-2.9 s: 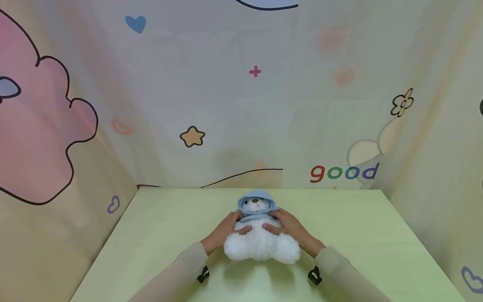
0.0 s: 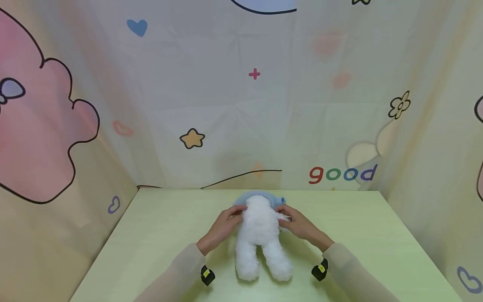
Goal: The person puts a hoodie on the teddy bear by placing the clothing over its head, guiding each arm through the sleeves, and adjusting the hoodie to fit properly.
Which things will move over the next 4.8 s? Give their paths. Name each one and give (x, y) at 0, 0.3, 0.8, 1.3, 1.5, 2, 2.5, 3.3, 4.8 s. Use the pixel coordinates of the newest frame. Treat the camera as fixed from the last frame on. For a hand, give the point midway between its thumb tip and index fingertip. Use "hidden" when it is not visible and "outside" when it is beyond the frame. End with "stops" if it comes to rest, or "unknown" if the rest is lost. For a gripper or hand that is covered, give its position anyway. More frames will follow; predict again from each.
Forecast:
left hand: (248, 208) (251, 208) (252, 207) (256, 210) (255, 206) (255, 202) (254, 200) (256, 201) (253, 207)
right hand: (275, 213) (275, 204) (266, 203) (267, 204) (266, 201) (267, 199) (262, 197) (263, 196) (265, 205)

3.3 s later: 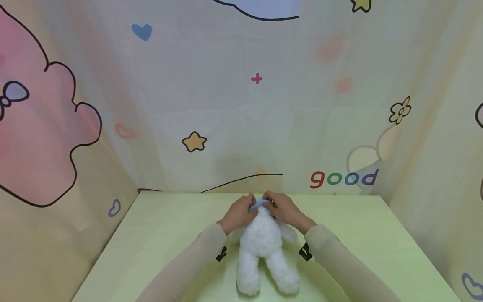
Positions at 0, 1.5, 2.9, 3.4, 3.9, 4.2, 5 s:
light blue toy hoodie: (260, 204) (259, 207) (261, 216) stops
left hand: (258, 205) (254, 210) (253, 226) (257, 221) (255, 225) (253, 226) (260, 224)
right hand: (264, 200) (267, 209) (271, 230) (270, 223) (272, 227) (275, 228) (270, 225)

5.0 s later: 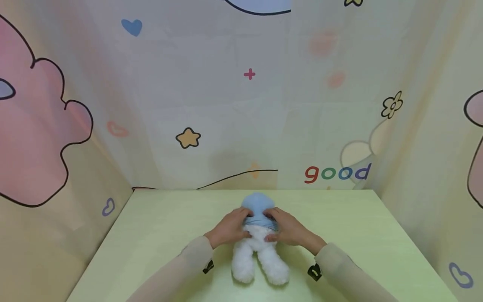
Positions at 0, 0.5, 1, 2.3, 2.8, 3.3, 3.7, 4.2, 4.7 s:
white teddy bear: (259, 237) (259, 237) (257, 229) stops
light blue toy hoodie: (259, 211) (258, 212) (258, 203) (258, 206) (257, 205) stops

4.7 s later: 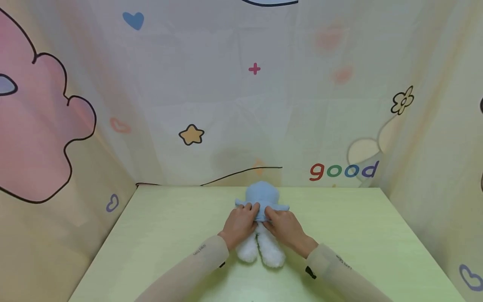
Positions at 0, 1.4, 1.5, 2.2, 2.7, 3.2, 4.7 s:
left hand: (257, 210) (257, 210) (257, 211) (260, 211) (255, 218) (255, 216) (243, 201)
right hand: (267, 216) (265, 220) (263, 221) (268, 218) (269, 224) (272, 217) (273, 202)

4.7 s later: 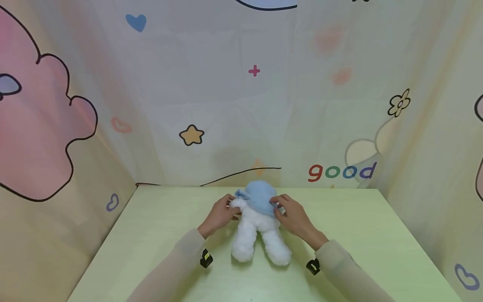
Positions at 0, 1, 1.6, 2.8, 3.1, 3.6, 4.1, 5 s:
light blue toy hoodie: (260, 198) (261, 191) (260, 199) (258, 203) (259, 208) (260, 210) (261, 217) (262, 210)
left hand: (243, 201) (246, 201) (245, 210) (254, 210) (255, 215) (256, 216) (252, 221) (250, 214)
right hand: (272, 202) (276, 203) (279, 207) (269, 209) (270, 213) (269, 214) (270, 219) (276, 215)

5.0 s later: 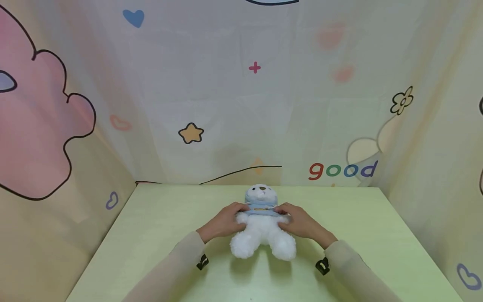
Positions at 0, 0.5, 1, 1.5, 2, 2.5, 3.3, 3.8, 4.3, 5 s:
left hand: (250, 213) (252, 222) (260, 212) (262, 215) (268, 214) (266, 215) (268, 217) stops

